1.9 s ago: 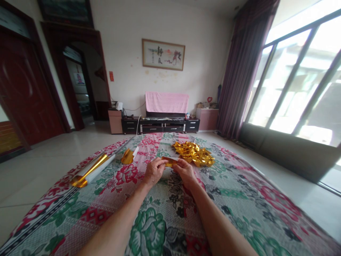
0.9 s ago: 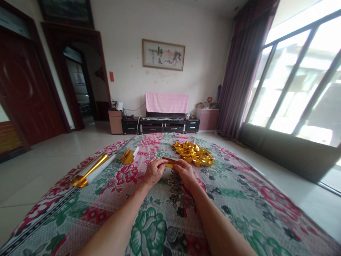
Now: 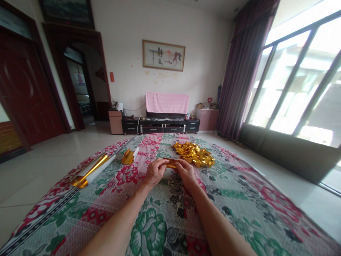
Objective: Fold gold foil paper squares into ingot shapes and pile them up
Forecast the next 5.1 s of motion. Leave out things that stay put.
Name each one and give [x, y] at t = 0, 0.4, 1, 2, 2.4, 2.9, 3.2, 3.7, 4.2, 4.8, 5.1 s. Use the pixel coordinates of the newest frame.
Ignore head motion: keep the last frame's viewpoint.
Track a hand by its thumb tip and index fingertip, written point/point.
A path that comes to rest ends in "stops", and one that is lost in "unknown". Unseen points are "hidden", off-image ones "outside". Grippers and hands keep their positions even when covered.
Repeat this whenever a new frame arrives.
gold foil paper square: [170, 164] [170, 165] [170, 169] [169, 171] [169, 168] [168, 167] [169, 169] [170, 173] stops
left hand: [165, 165]/[169, 162] [164, 166]/[169, 162] [164, 170]/[169, 166] [164, 168]/[170, 165] [166, 163]/[163, 156] [167, 162]/[168, 164] [167, 164]/[167, 168] [167, 166]/[166, 171] [168, 166]/[168, 171] [170, 169]/[170, 173] [171, 169]/[172, 172]
right hand: [176, 162]/[174, 161] [175, 163]/[173, 161] [175, 167]/[172, 165] [171, 167]/[169, 169] [171, 164]/[170, 164] stops

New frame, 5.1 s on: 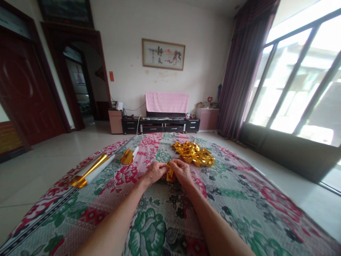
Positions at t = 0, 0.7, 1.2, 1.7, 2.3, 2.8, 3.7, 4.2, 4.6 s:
left hand: [170, 169]/[171, 172] [170, 169]/[168, 174] [170, 170]/[170, 174] [172, 169]/[172, 165] [173, 170]/[173, 165] [172, 171]/[171, 161] [172, 176]/[172, 164] [172, 171]/[174, 166] [167, 165]/[167, 169]

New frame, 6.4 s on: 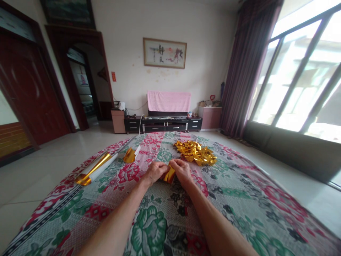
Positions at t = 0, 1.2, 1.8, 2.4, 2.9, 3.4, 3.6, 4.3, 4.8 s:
gold foil paper square: [169, 174] [174, 171] [172, 172] [171, 173] [178, 168] [170, 166] stops
left hand: [169, 167]/[167, 172] [172, 171]/[171, 175] [171, 168]/[171, 172] [171, 168]/[167, 174] [169, 165]/[168, 170] [168, 163]/[167, 165] [167, 161]/[166, 163] [165, 156]/[171, 161] [168, 159]/[171, 164]
right hand: [171, 162]/[170, 166] [176, 159]/[175, 162] [174, 159]/[173, 163] [174, 160]/[172, 163] [182, 157]/[180, 160] [177, 157]/[172, 158] [176, 159]/[171, 156] [171, 162]/[169, 161] [167, 163]/[168, 162]

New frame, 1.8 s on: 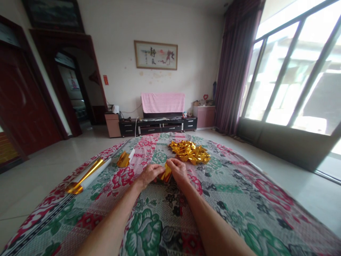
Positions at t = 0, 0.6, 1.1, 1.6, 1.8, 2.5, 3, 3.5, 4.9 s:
gold foil paper square: [167, 173] [166, 174] [172, 168] [165, 167] [164, 166] [165, 166] [165, 167] [165, 172] [161, 164]
left hand: [165, 169]/[165, 173] [165, 169]/[162, 175] [164, 167]/[163, 171] [163, 164]/[162, 167] [161, 162]/[161, 165] [159, 158]/[166, 163] [162, 160]/[166, 165] [165, 165]/[162, 173] [161, 166]/[162, 169]
right hand: [168, 160]/[167, 164] [168, 161]/[167, 164] [176, 157]/[174, 161] [171, 158]/[166, 159] [169, 160]/[165, 157] [165, 164]/[163, 162] [161, 165]/[163, 164] [166, 162]/[165, 165] [164, 164]/[163, 164]

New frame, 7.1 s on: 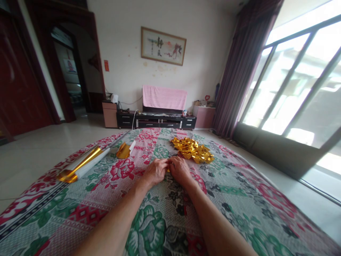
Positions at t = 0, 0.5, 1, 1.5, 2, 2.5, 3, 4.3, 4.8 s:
left hand: [166, 168]/[172, 168] [165, 167]/[171, 168] [166, 166]/[169, 169] [159, 158]/[159, 159] [159, 159]/[159, 160] [159, 160]/[160, 159] [160, 160]/[163, 160] [163, 161]/[166, 162] [164, 162]/[166, 165]

